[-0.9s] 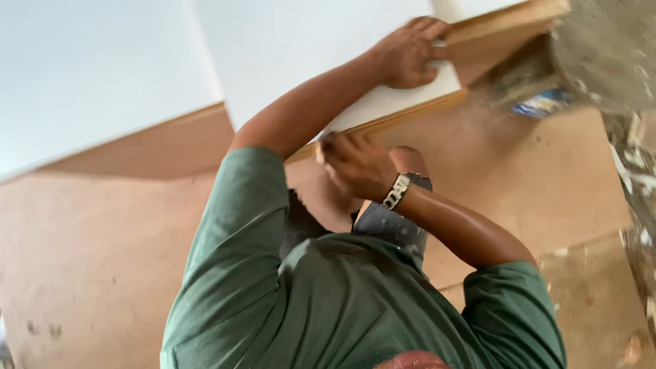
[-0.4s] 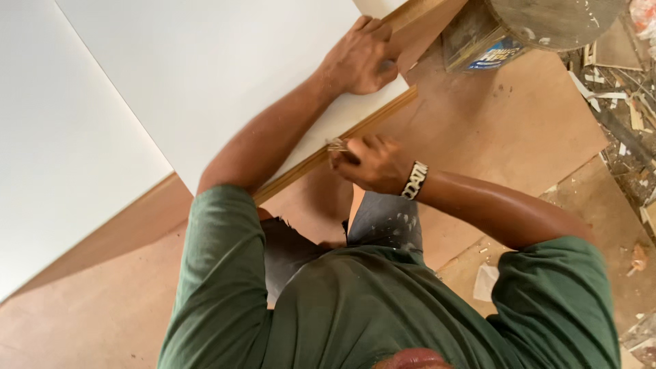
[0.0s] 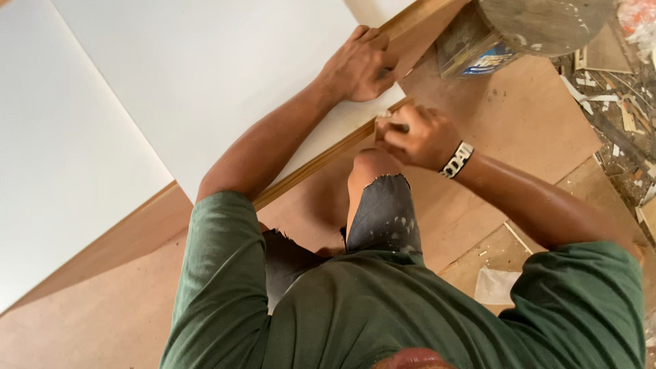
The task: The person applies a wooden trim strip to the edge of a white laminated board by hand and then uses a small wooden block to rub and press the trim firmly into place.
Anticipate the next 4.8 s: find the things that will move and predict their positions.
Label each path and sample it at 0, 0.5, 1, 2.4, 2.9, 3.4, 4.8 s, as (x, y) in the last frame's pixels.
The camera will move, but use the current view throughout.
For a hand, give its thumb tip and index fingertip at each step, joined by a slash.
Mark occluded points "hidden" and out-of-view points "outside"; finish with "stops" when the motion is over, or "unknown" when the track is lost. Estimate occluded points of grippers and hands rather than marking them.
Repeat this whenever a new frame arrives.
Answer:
small wooden block with white wrapping: (386, 126) (429, 114) (376, 132) (219, 223) (231, 216) (231, 211) (309, 168)
right hand: (377, 146)/(385, 125) (416, 121)/(431, 96) (361, 142)/(365, 139) (217, 232)/(218, 227) (230, 223)/(227, 220) (234, 218)/(229, 220) (305, 191)/(297, 177)

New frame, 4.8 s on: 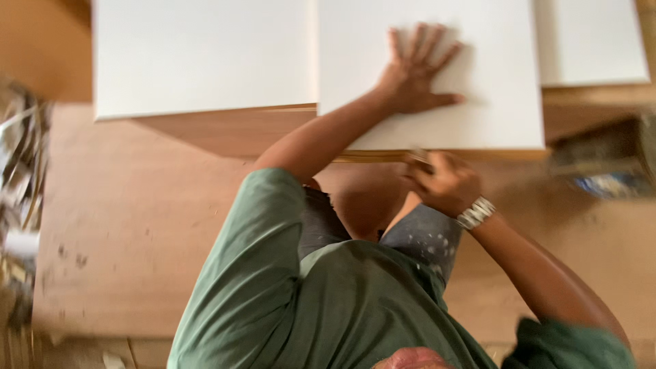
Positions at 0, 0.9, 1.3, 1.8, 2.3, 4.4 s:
small wooden block with white wrapping: (418, 161) (439, 154) (469, 146) (591, 158) (481, 154) (332, 144)
right hand: (402, 178)/(403, 162) (427, 159)/(456, 148) (455, 148)/(482, 146) (574, 145)/(593, 150) (471, 156)/(493, 146) (325, 147)/(340, 150)

